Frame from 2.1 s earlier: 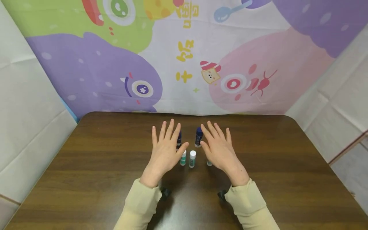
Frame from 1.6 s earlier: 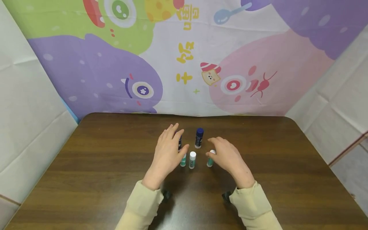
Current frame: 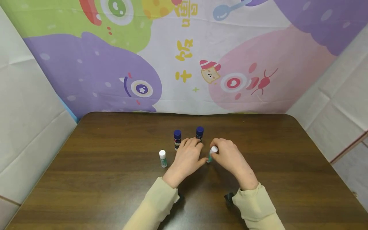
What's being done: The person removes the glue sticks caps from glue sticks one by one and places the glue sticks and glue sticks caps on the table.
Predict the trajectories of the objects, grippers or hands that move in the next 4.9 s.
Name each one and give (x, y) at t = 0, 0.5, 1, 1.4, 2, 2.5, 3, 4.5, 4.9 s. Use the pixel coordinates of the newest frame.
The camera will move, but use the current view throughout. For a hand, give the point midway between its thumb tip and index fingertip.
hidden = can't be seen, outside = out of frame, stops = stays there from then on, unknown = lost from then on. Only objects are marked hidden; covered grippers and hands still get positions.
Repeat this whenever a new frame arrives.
green and white glue stick: (211, 157) (208, 150) (207, 144) (203, 142) (194, 140) (192, 141) (188, 139) (161, 130) (160, 132)
white glue stick cap: (214, 149) (216, 146) (216, 143) (212, 142) (205, 140) (204, 141) (206, 140) (210, 135) (211, 136)
left hand: (203, 151) (205, 148) (206, 143) (202, 141) (194, 139) (193, 141) (190, 138) (161, 130) (160, 132)
right hand: (208, 149) (209, 146) (210, 142) (206, 141) (199, 139) (197, 140) (199, 139) (204, 135) (206, 135)

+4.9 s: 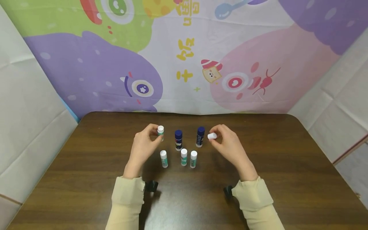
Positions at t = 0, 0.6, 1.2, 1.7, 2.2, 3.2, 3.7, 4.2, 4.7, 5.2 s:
green and white glue stick: (160, 132) (161, 138) (160, 142) (159, 143) (159, 144) (159, 145) (159, 142) stops
white glue stick cap: (212, 136) (212, 138) (213, 145) (215, 147) (216, 147) (216, 148) hidden hidden hidden (217, 146)
left hand: (161, 132) (160, 136) (159, 139) (159, 140) (159, 142) (158, 141) (158, 135) (168, 138) (177, 144) (183, 148)
right hand: (208, 135) (207, 137) (208, 144) (210, 145) (212, 145) (212, 143) (206, 141) (197, 150) (191, 154) (191, 155)

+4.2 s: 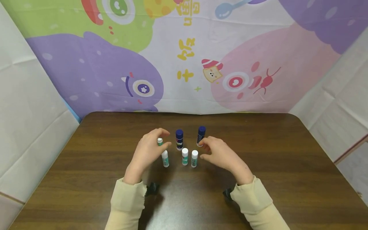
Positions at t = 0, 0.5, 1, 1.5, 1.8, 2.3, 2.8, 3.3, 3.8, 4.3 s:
green and white glue stick: (194, 162) (194, 162) (194, 161) (195, 157) (193, 152) (192, 148) (187, 144) (183, 141) stops
white glue stick cap: (195, 153) (195, 153) (195, 153) (199, 148) (200, 145) (201, 142) (201, 143) stops
left hand: (169, 138) (178, 143) (184, 148) (188, 149) (189, 147) (192, 149) (186, 144) (182, 141) stops
right hand: (197, 149) (192, 154) (192, 154) (195, 149) (195, 146) (196, 142) (195, 142) (191, 142) stops

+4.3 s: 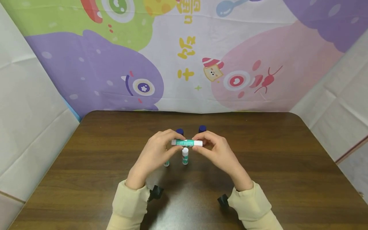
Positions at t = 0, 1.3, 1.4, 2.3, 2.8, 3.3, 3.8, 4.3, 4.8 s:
green and white glue stick: (184, 143) (184, 141) (184, 141) (173, 131) (169, 126) (162, 128) (153, 129) (150, 132) (150, 140)
white glue stick cap: (198, 143) (199, 141) (200, 141) (210, 137) (214, 135) (219, 136) (223, 140) (226, 145) (228, 149)
left hand: (182, 144) (181, 143) (181, 142) (170, 132) (167, 126) (160, 127) (153, 129) (151, 131) (151, 139)
right hand: (191, 144) (193, 141) (193, 141) (203, 135) (207, 134) (211, 134) (216, 138) (218, 143) (221, 148)

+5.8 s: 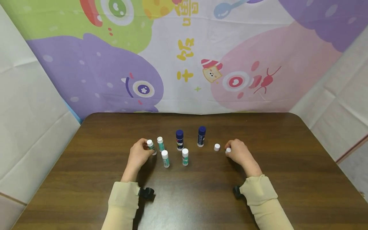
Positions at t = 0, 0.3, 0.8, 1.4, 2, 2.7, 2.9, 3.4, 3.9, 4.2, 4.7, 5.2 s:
green and white glue stick: (185, 160) (185, 160) (185, 160) (185, 160) (185, 160) (185, 160) (185, 160) (185, 160) (185, 161) (185, 162) (183, 159) (179, 153)
left hand: (152, 146) (152, 146) (153, 146) (152, 136) (166, 138) (177, 148) (179, 150) (180, 153) stops
right hand: (223, 149) (223, 149) (223, 150) (219, 143) (204, 141) (191, 146) (188, 147) (184, 150) (182, 152) (182, 153) (183, 153) (185, 150)

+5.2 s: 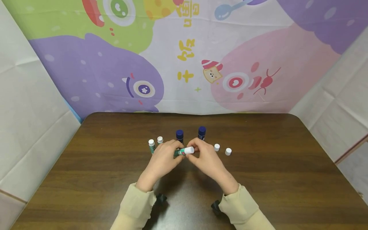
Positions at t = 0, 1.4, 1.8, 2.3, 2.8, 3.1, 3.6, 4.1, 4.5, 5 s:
green and white glue stick: (179, 153) (181, 150) (180, 150) (179, 149) (179, 148) (178, 148) (171, 142) (164, 138) (155, 135) (147, 136)
white glue stick cap: (189, 150) (193, 150) (192, 149) (193, 149) (194, 147) (195, 146) (201, 144) (206, 141) (209, 140) (215, 140)
left hand: (182, 151) (184, 151) (183, 151) (182, 149) (182, 148) (180, 147) (172, 142) (164, 137) (156, 136) (148, 136)
right hand: (185, 150) (186, 150) (186, 149) (186, 148) (186, 146) (186, 145) (195, 143) (200, 141) (202, 141) (209, 139)

